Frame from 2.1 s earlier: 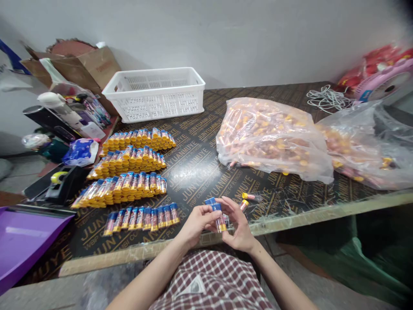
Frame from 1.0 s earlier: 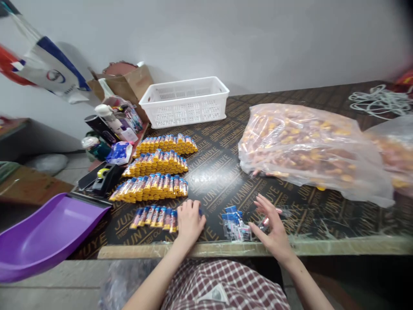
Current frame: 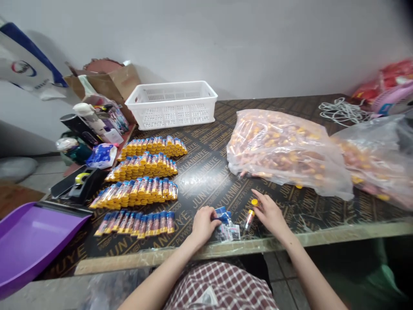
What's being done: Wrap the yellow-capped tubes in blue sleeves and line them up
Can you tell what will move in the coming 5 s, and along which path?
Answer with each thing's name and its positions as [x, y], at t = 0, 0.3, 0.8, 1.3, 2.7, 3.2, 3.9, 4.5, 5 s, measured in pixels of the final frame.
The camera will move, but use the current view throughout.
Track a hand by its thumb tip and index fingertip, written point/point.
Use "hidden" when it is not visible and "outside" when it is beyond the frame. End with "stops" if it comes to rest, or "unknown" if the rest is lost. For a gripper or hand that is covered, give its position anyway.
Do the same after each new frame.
yellow-capped tube: [257, 203] [254, 206] [241, 210] [231, 212] [229, 227] [225, 225] [200, 222] [181, 220] [181, 220]
yellow-capped tube: hidden hidden hidden hidden hidden hidden hidden [249, 197] [236, 211]
blue printed sleeve: hidden [216, 213] [215, 215] [211, 205] [227, 221] [223, 219] [201, 218] [182, 217] [182, 217]
left hand: [220, 222]/[217, 221] [218, 213]/[213, 212] [215, 214]/[219, 215] [208, 198]/[206, 204] [232, 223]/[232, 221] [228, 220]/[228, 220] [188, 215]/[191, 204] [217, 212]/[211, 210] [212, 198]/[209, 202]
right hand: [257, 206]/[251, 191] [251, 207]/[248, 203] [247, 216]/[243, 210] [239, 224]/[235, 216] [231, 239]/[231, 207] [228, 241]/[232, 206] [237, 175]/[238, 173] [248, 199]/[245, 190] [243, 225]/[239, 214]

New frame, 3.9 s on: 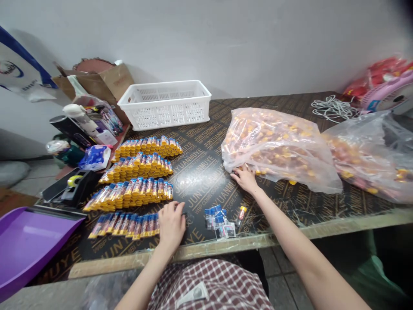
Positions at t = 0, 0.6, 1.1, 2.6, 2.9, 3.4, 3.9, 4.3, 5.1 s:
yellow-capped tube: [194, 221] [174, 219] stops
yellow-capped tube: hidden [242, 194] [229, 209] [222, 226] [221, 225] [186, 218] [180, 217] stops
yellow-capped tube: hidden [264, 196] [264, 196] [264, 196] [264, 196] [264, 196] [268, 194] [259, 197] [235, 206]
blue printed sleeve: [193, 217] [175, 217] stops
blue printed sleeve: hidden [210, 210] [210, 202] [220, 219] [220, 219] [187, 216] [180, 215] stops
blue printed sleeve: hidden hidden hidden hidden hidden hidden hidden [217, 214] [212, 204]
left hand: [182, 214]/[185, 204] [211, 210]/[206, 208] [206, 197]/[203, 201] [224, 219]/[224, 219] [224, 218]/[224, 219] [188, 217]/[185, 216] [214, 218]/[213, 218] [217, 219]/[215, 221] [215, 207]/[208, 202]
right hand: [232, 173]/[232, 171] [241, 196]/[239, 188] [236, 222]/[231, 212] [226, 237]/[224, 204] [225, 237]/[225, 204] [245, 203]/[247, 190] [261, 192]/[268, 183] [254, 197]/[255, 187] [241, 219]/[237, 211]

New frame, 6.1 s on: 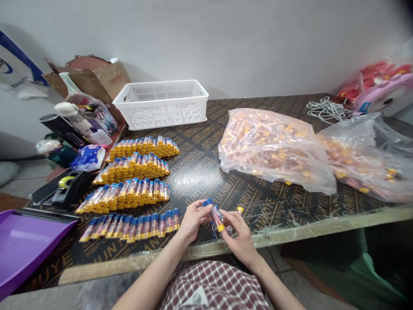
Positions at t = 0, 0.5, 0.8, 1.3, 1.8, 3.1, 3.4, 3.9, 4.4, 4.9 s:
yellow-capped tube: [239, 212] [239, 212] [239, 212] [239, 212] [239, 214] [237, 208] [235, 208] [235, 209] [231, 210] [218, 214]
yellow-capped tube: [217, 220] [222, 227] [223, 226] [207, 222] hidden [180, 221] stops
blue printed sleeve: [214, 213] [220, 222] [220, 222] [206, 219] hidden [181, 218] stops
blue printed sleeve: hidden hidden hidden hidden hidden [213, 211] [213, 208] [215, 211] [208, 203] [214, 209]
left hand: [214, 206]/[212, 204] [223, 220]/[221, 222] [224, 220]/[222, 222] [211, 218]/[206, 220] [194, 214]/[195, 203] [214, 214]/[207, 209] [213, 206]/[209, 208] [213, 215]/[214, 215] [203, 196]/[201, 208] [210, 201]/[210, 199]
right hand: [225, 228]/[220, 211] [225, 239]/[223, 207] [225, 239]/[226, 205] [226, 229]/[236, 196] [236, 208]/[241, 199] [241, 215]/[237, 210] [240, 218]/[236, 211] [239, 218]/[236, 211] [236, 221]/[232, 212] [227, 224]/[219, 215]

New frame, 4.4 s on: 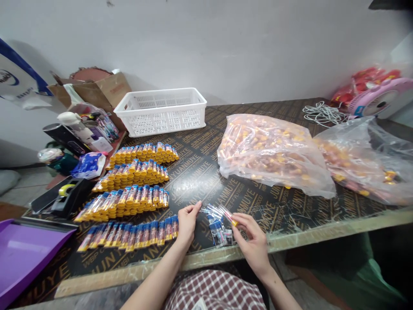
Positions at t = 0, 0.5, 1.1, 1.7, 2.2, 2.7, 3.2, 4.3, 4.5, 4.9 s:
yellow-capped tube: [228, 216] [215, 221] [218, 235] [214, 236] [193, 227] [197, 230] stops
yellow-capped tube: hidden hidden hidden hidden hidden hidden hidden [235, 196] [245, 199] [232, 210]
blue printed sleeve: [208, 209] [213, 215] [220, 228] [218, 228] [188, 223] [183, 225] stops
blue printed sleeve: hidden hidden hidden hidden hidden hidden hidden [223, 202] [221, 196] [211, 202]
left hand: [202, 202]/[201, 214] [209, 207]/[209, 205] [223, 227]/[225, 229] [222, 226]/[221, 230] [189, 220]/[186, 209] [218, 228]/[215, 223] [199, 228]/[199, 223] [222, 200]/[219, 198] [220, 196]/[217, 197] [210, 200]/[207, 201]
right hand: [236, 227]/[231, 218] [227, 231]/[218, 222] [227, 247]/[222, 213] [224, 246]/[224, 211] [247, 186]/[244, 180] [246, 165]/[251, 160] unknown

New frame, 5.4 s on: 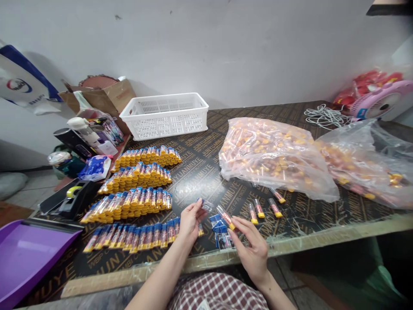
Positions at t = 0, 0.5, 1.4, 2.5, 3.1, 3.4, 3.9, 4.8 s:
yellow-capped tube: [200, 230] [200, 230] [200, 230] [191, 226] stops
yellow-capped tube: [226, 218] [216, 220] [221, 234] [198, 226] [195, 222] stops
yellow-capped tube: [252, 214] [252, 214] [252, 214] [252, 214] [252, 211] [251, 213] [245, 213] [240, 215]
blue printed sleeve: [206, 206] [209, 212] [219, 228] [197, 223] [195, 220] [195, 220] [195, 220] hidden
blue printed sleeve: hidden hidden hidden hidden hidden hidden [220, 222] [212, 208]
left hand: [204, 200]/[202, 205] [211, 206]/[208, 207] [223, 228]/[222, 230] [194, 222]/[189, 214] [221, 231]/[216, 228] [221, 229]/[217, 228] [220, 229]/[219, 231] [214, 210]/[210, 209]
right hand: [234, 231]/[230, 221] [228, 236]/[220, 224] [226, 246]/[224, 212] [201, 227]/[197, 214] [249, 213]/[250, 203] [253, 217]/[250, 205] [247, 217]/[246, 210] [245, 225]/[243, 217]

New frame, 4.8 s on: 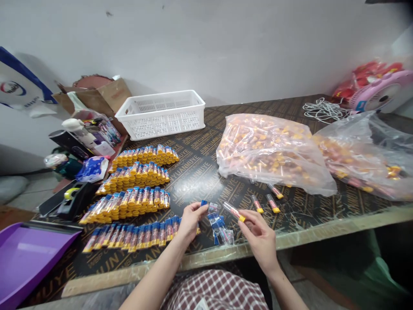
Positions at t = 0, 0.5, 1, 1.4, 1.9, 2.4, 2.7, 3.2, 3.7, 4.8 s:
yellow-capped tube: [234, 212] [223, 215] [215, 225] [218, 232] [217, 230] [192, 223] [192, 223] hidden hidden hidden
yellow-capped tube: [257, 204] [257, 204] [257, 204] [257, 204] [257, 204] [257, 204] [257, 204] [256, 205] [248, 206] [234, 209]
blue printed sleeve: [209, 206] [208, 205] [214, 219] [217, 227] [217, 225] [192, 219] [191, 218] hidden hidden hidden
blue printed sleeve: hidden hidden hidden hidden hidden hidden hidden hidden [217, 218] [214, 205]
left hand: [210, 208]/[207, 206] [203, 202]/[203, 208] [216, 216]/[218, 217] [222, 224]/[221, 227] [221, 224]/[221, 225] [200, 217]/[195, 218] [195, 217]/[189, 210] [219, 225]/[213, 223] [216, 223]/[215, 225] [214, 205]/[213, 212]
right hand: [241, 222]/[239, 214] [232, 226]/[227, 216] [225, 235]/[221, 210] [225, 245]/[220, 210] [224, 244]/[222, 209] [225, 226]/[233, 198] [233, 214]/[232, 202] [252, 205]/[254, 198] [250, 209]/[248, 203] [241, 218]/[240, 210]

